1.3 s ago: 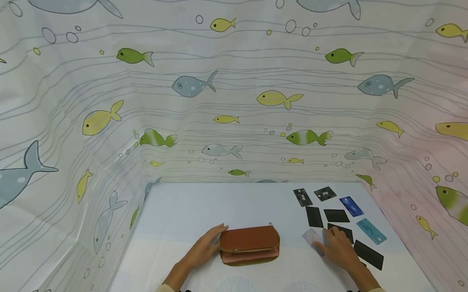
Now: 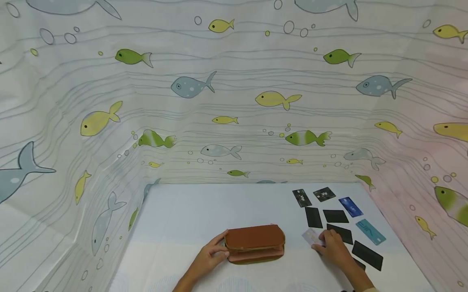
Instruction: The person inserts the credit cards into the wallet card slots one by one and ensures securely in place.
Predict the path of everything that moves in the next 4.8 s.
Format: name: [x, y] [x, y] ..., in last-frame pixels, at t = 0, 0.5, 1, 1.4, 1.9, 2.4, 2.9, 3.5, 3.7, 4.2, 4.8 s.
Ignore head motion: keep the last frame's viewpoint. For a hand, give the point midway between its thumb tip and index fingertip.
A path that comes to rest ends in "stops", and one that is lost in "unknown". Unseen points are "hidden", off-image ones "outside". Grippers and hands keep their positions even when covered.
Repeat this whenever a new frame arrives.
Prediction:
brown zip wallet: [254, 244] [255, 243] [252, 248] [251, 240] [251, 233] [250, 228] stops
silver credit card: [314, 239] [313, 239] [314, 238] [314, 237] [311, 238] [303, 224] [277, 206] [254, 204] [249, 204] [241, 211] [238, 212]
left hand: [225, 254] [227, 246] [224, 245] [223, 240] [221, 233] [222, 228] stops
right hand: [314, 246] [315, 243] [314, 243] [314, 242] [317, 239] [308, 227] [281, 211] [259, 206] [254, 207] [244, 213] [241, 214]

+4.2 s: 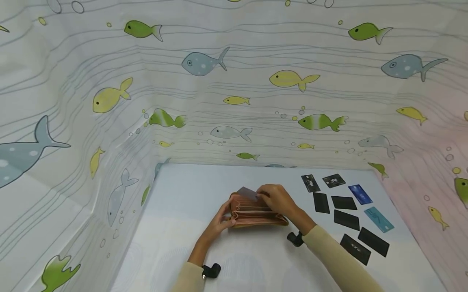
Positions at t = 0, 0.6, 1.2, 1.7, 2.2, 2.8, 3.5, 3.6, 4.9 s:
silver credit card: [249, 195] [247, 196] [247, 197] [246, 198] [244, 198] [245, 200] [244, 202] [244, 203] [248, 202]
right hand: [253, 197] [249, 198] [249, 197] [246, 197] [244, 195] [244, 200] [241, 200] [241, 201] [257, 199]

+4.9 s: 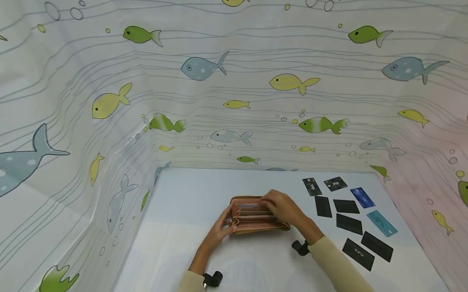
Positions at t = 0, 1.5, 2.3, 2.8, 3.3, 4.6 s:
black card with white lettering: [358, 255] hidden [358, 253] [358, 254] [358, 253] [329, 227]

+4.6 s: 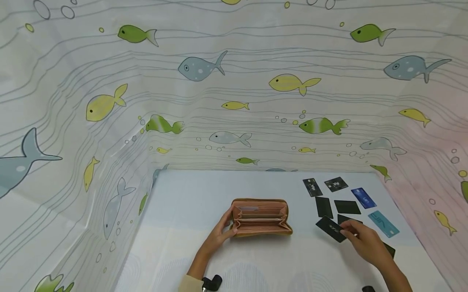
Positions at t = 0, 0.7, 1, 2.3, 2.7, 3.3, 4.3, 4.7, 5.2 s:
black card with white lettering: [331, 230] [285, 203] [277, 199] [271, 204] [270, 204] [270, 204] stops
right hand: [338, 231] [290, 205] [281, 201] [276, 204] [274, 204] [273, 204] stops

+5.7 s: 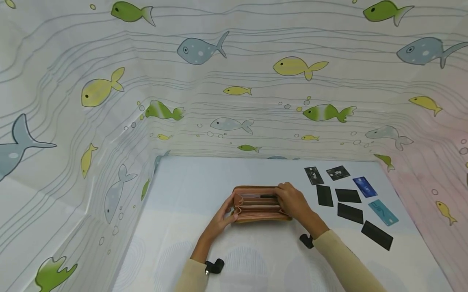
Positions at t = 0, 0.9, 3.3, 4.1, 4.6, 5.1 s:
plain black card: [377, 235] [377, 235] [380, 235] [382, 230] [356, 213] [329, 202]
right hand: [271, 196] [277, 197] [385, 243] [393, 238] [367, 218] [339, 204]

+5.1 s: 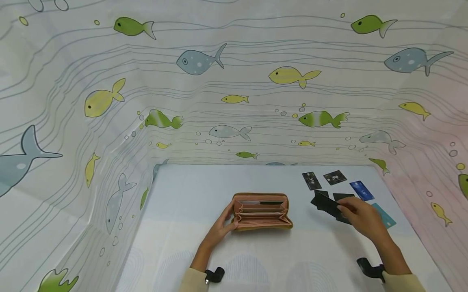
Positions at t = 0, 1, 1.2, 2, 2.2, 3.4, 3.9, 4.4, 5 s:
plain black card: [327, 205] [284, 194] [275, 193] [261, 193] [257, 193] [249, 194] [249, 196] stops
right hand: [337, 207] [290, 194] [281, 193] [266, 193] [262, 192] [253, 194] [252, 196] [251, 197] [243, 194]

